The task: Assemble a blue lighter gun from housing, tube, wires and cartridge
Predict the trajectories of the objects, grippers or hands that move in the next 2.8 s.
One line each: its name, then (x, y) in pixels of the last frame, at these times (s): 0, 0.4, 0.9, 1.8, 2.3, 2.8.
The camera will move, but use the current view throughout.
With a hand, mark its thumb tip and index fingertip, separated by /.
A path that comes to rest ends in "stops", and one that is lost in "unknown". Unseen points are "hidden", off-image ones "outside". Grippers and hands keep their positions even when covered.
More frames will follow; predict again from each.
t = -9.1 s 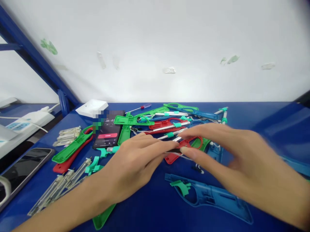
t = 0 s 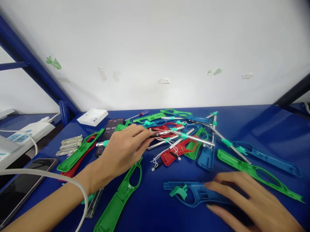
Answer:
blue housing half with teal trigger: (205, 192) (199, 180) stops
left hand: (152, 138)/(152, 136) (147, 139)/(148, 137) (144, 138)/(146, 136) (144, 137)/(148, 137) (142, 140)/(144, 137) (140, 137)/(144, 134)

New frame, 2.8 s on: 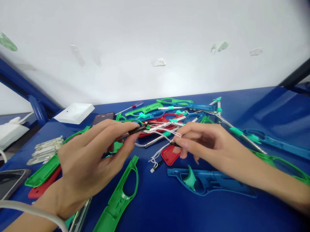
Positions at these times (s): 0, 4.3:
metal lighter tube with white wires and black igniter: (136, 131) (115, 126)
left hand: (129, 134)/(135, 129) (119, 125)/(121, 123)
right hand: (173, 139)/(174, 147) (189, 136)/(177, 135)

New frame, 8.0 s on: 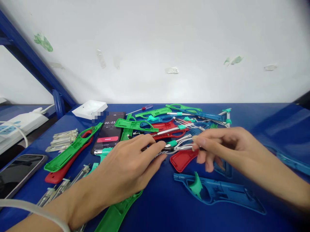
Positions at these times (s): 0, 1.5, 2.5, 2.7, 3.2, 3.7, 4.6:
left hand: (163, 152)/(165, 147) (159, 152)/(166, 151) (157, 151)/(163, 153) (157, 150)/(165, 141) (159, 153)/(163, 153) (157, 152)/(163, 153) (162, 156)/(159, 160)
right hand: (191, 139)/(193, 155) (183, 146)/(191, 162) (182, 152)/(187, 165) (183, 152)/(189, 166) (179, 156)/(189, 171) (178, 155)/(184, 167) (180, 157)/(184, 164)

